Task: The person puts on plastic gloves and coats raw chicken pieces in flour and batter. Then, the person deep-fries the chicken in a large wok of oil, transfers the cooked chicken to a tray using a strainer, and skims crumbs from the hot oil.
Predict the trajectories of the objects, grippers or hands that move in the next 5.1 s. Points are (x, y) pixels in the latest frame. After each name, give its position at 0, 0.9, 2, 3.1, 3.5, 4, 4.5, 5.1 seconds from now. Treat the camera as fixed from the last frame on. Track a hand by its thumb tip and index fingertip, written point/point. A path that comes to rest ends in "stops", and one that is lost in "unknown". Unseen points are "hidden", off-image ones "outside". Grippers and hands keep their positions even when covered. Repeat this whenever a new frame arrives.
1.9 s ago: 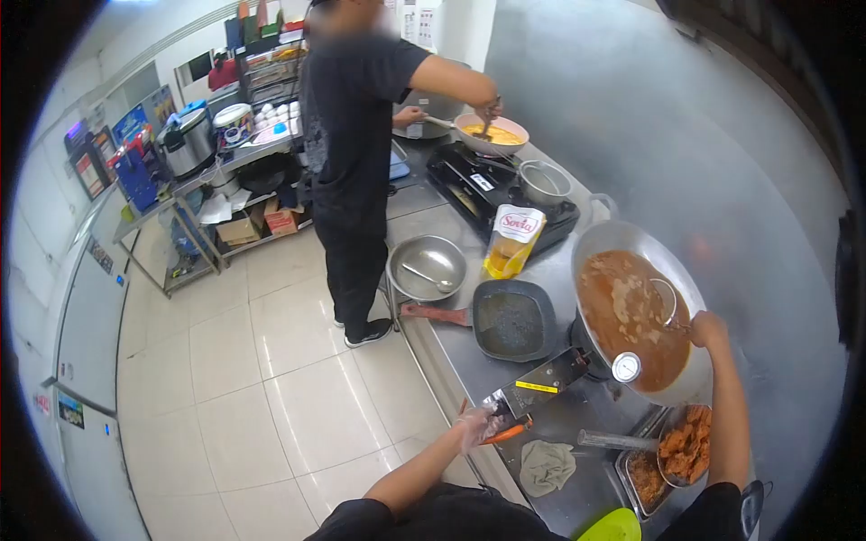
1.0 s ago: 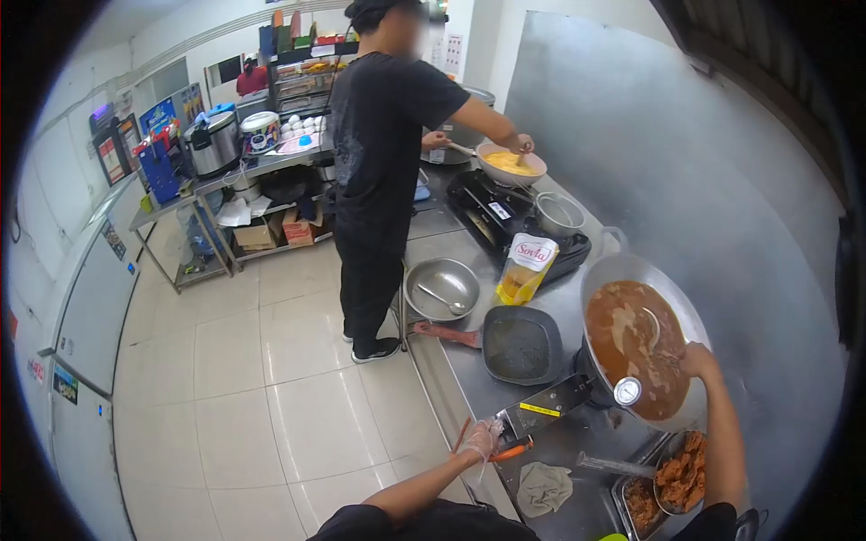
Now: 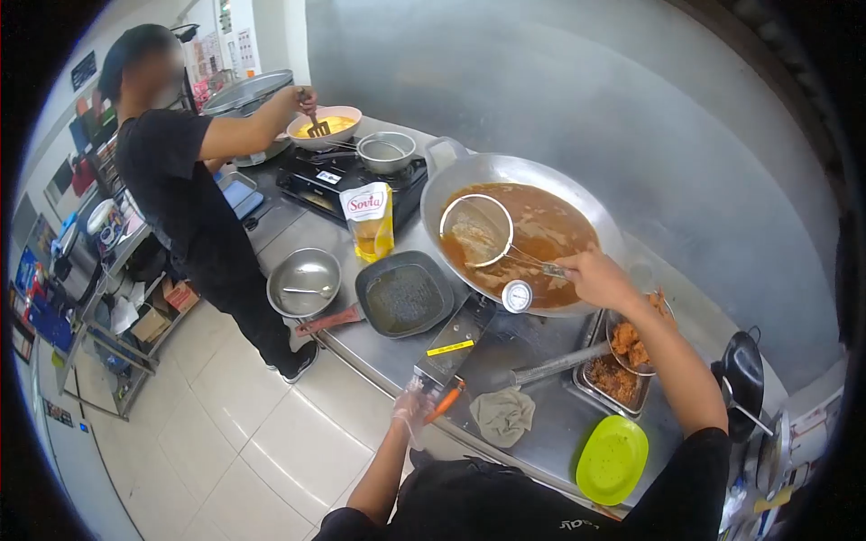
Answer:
round wire mesh skimmer with long handle: (483, 233) (543, 224) (612, 268) (713, 238) (604, 209) (514, 247) (467, 237) (553, 231)
left hand: (419, 382)/(424, 386) (417, 379)/(425, 389) (418, 381)/(429, 389) (414, 380)/(431, 388) (380, 397)/(391, 403) (319, 466)/(323, 470) (347, 403)/(349, 409) (349, 451)/(350, 456)
right hand: (574, 275)/(560, 265) (574, 253)/(576, 252) (660, 321)/(651, 309) (730, 340)/(729, 328) (635, 234)/(635, 232) (540, 254)/(542, 252) (555, 284)/(554, 281) (633, 288)/(633, 283)

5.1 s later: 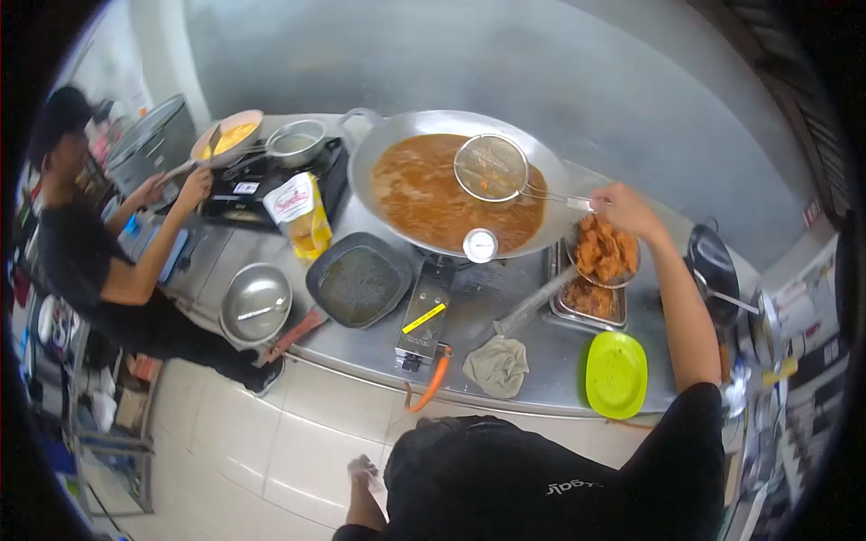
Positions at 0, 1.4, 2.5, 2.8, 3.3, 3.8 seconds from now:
round wire mesh skimmer with long handle: (497, 170) (619, 151) (405, 199) (384, 181) (495, 155) (646, 187)
left hand: (363, 455)/(366, 459) (365, 473)/(365, 476) (312, 422)/(315, 425) (317, 402)/(317, 404) (319, 419)/(319, 424) (331, 408)/(331, 412)
right hand: (594, 207)/(591, 202) (673, 252)/(667, 233) (457, 204)/(458, 204) (476, 215)/(478, 210) (567, 176)/(564, 170) (707, 282)/(700, 270)

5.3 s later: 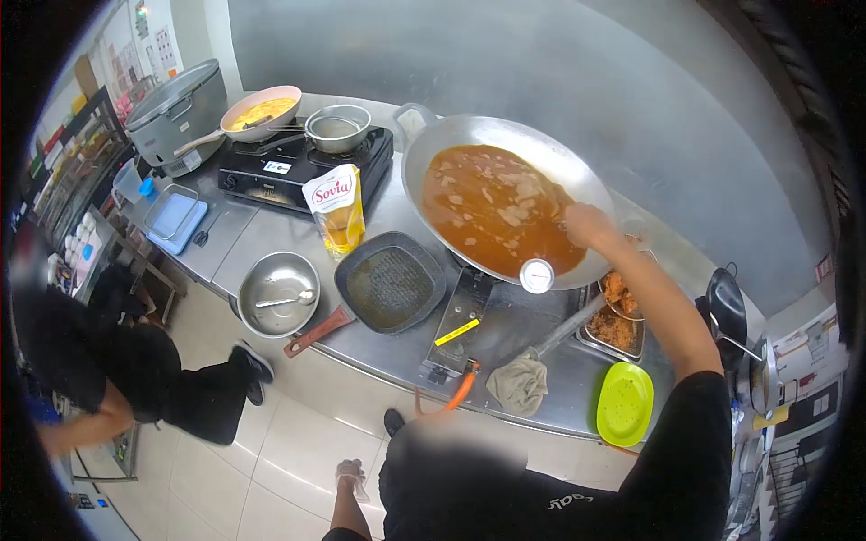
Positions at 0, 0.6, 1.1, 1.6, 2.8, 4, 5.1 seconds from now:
round wire mesh skimmer with long handle: (548, 207) (448, 201) (548, 184) hidden (512, 145) (467, 219) (573, 191)
left hand: (360, 461)/(358, 463) (340, 403)/(341, 409) (369, 400)/(368, 400) (341, 430)/(340, 423) (322, 410)/(323, 415) (354, 477)/(352, 479) (341, 415)/(341, 417)
right hand: (579, 230)/(578, 228) (550, 256)/(546, 253) (641, 232)/(631, 220) (563, 232)/(584, 229) (595, 178)/(592, 172) (553, 247)/(551, 247) (622, 225)/(624, 225)

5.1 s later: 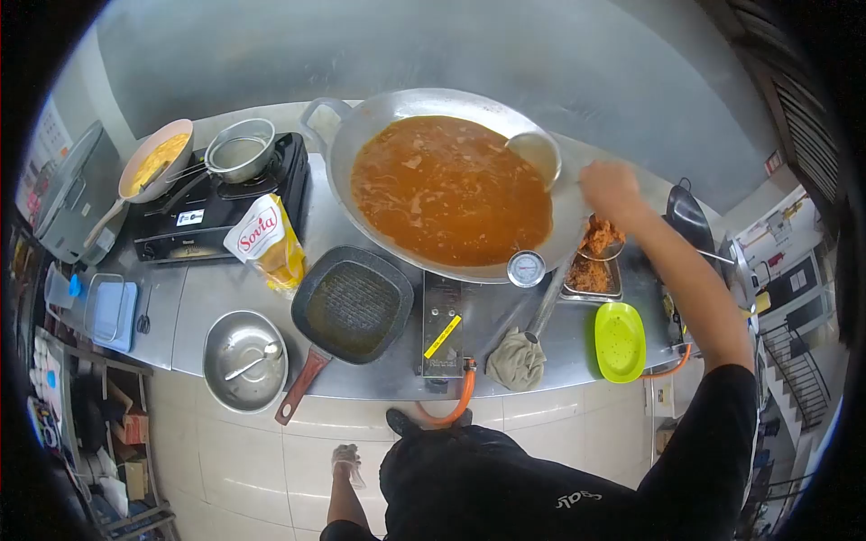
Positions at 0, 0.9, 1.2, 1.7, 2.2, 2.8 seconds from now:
round wire mesh skimmer with long handle: (534, 160) (518, 229) (550, 205) (670, 232) (647, 298) (664, 307)
left hand: (353, 445)/(353, 447) (347, 421)/(345, 421) (360, 429)/(360, 432) (400, 433)/(397, 436) (533, 439)/(529, 438) (678, 388)/(675, 389)
right hand: (597, 187)/(597, 186) (607, 277)/(594, 267) (628, 285)/(615, 270) (704, 310)/(702, 294) (654, 339)/(658, 319) (668, 486)/(670, 485)

